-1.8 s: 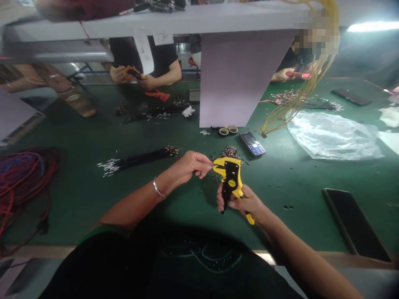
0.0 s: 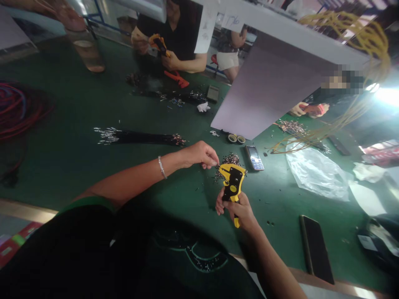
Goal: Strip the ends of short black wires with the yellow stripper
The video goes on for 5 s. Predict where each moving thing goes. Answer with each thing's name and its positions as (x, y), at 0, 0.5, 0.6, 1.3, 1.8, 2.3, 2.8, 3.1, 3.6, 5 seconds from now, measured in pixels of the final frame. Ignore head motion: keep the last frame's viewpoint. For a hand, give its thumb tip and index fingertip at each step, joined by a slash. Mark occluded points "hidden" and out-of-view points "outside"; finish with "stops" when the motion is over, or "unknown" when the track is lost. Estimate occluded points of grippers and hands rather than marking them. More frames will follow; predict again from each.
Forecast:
short black wire: (218, 165) (219, 158) (219, 158) (223, 163) (220, 162) (220, 159) (220, 157) (220, 157) (216, 158) (217, 161)
left hand: (216, 165)/(218, 164) (215, 163)/(221, 156) (217, 163)/(222, 157) (224, 163)/(224, 162) (222, 159)/(221, 159) (225, 161)/(226, 160) (224, 160)/(225, 159) (222, 158)/(222, 157) (221, 159)/(220, 158) (218, 160)/(218, 160)
right hand: (221, 203)/(222, 197) (227, 201)/(227, 194) (226, 200)/(226, 193) (223, 201)/(223, 195) (217, 198)/(219, 194) (215, 199)/(217, 196) (215, 198)/(217, 194) (217, 200)/(217, 190) (227, 204)/(217, 185) (224, 204)/(218, 185)

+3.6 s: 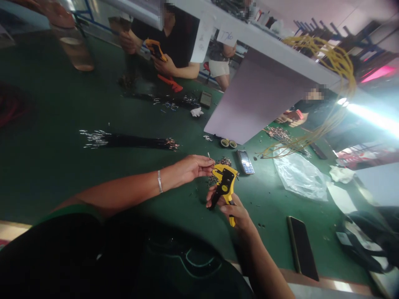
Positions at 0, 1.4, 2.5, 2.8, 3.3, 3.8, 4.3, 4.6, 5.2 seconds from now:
right hand: (223, 210)/(214, 190) (221, 210)/(214, 190) (220, 209)/(214, 191) (220, 209)/(214, 192) (217, 208)/(214, 193) (216, 206)/(214, 196) (215, 207)/(215, 202) stops

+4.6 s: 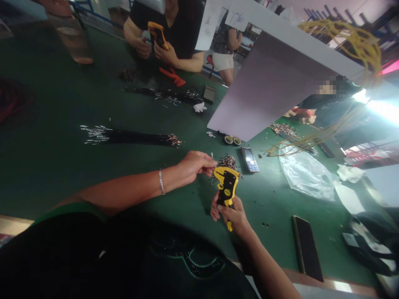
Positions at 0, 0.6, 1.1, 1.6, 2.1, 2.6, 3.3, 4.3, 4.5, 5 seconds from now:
yellow and black wire stripper: (228, 191) (225, 189) (228, 190) (238, 188) (234, 188) (228, 192) (230, 183) (228, 181) (227, 180) (225, 178)
short black wire: (214, 164) (213, 161) (214, 160) (221, 158) (217, 158) (211, 149) (213, 148) (217, 156) (216, 156) (214, 155)
left hand: (219, 164)/(214, 164) (217, 162)/(213, 164) (219, 161)/(213, 163) (225, 164)/(224, 163) (225, 161)/(218, 164) (220, 152)/(212, 156) (221, 151)/(212, 156) (223, 158)/(216, 160) stops
right hand: (217, 206)/(217, 201) (215, 205)/(216, 200) (217, 207)/(217, 200) (225, 208)/(225, 201) (223, 210)/(223, 202) (206, 220)/(208, 205) (213, 207)/(215, 196) (220, 197)/(222, 190) stops

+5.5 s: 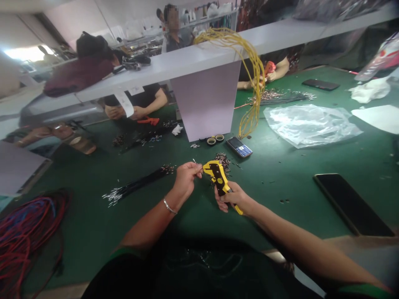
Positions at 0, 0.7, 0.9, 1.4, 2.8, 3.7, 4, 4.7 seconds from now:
yellow and black wire stripper: (220, 180) (230, 173) (230, 174) (227, 176) (227, 180) (229, 181) (226, 183) (224, 188)
left hand: (204, 166)/(201, 171) (200, 165)/(199, 169) (200, 165)/(200, 168) (201, 163)/(200, 162) (206, 168)/(206, 166) (206, 168)/(205, 166) (205, 166)/(204, 166) (206, 170)/(202, 172)
right hand: (221, 201)/(219, 195) (229, 197)/(221, 185) (230, 197)/(221, 187) (229, 202)/(218, 190) (225, 202)/(219, 195) (223, 202)/(221, 197) (221, 204)/(221, 199) (218, 211)/(219, 204)

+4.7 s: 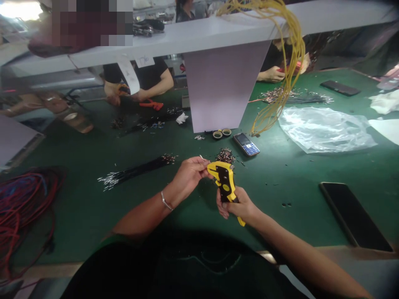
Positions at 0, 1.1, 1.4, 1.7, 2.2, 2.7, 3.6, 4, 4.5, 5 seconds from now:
yellow and black wire stripper: (226, 185) (228, 179) (229, 179) (229, 181) (229, 178) (228, 175) (227, 178) (228, 179) (222, 186) (221, 185)
right hand: (218, 208)/(220, 201) (224, 202)/(221, 194) (224, 203)/(220, 194) (222, 202)/(222, 198) (222, 201)/(222, 195) (222, 199)/(220, 193) (223, 201)/(222, 195) (223, 201)/(221, 194) (216, 206)/(217, 200) (216, 204)/(217, 198)

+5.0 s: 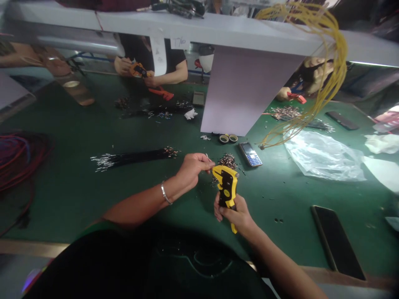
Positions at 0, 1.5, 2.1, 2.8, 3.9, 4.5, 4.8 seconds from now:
yellow and black wire stripper: (227, 190) (232, 185) (239, 181) (202, 201) (212, 205) stops
short black wire: (209, 161) (212, 157) (210, 154) (208, 169) (224, 193) stops
left hand: (216, 164)/(210, 165) (216, 158)/(213, 158) (211, 155)/(208, 154) (209, 173)/(210, 171) (222, 194)/(222, 193) (223, 192)/(221, 188) (221, 194)/(219, 195)
right hand: (217, 208)/(219, 202) (224, 209)/(222, 200) (227, 198)/(226, 187) (208, 210)/(208, 200) (233, 198)/(232, 200) (235, 192)/(232, 199) (231, 192)/(229, 199)

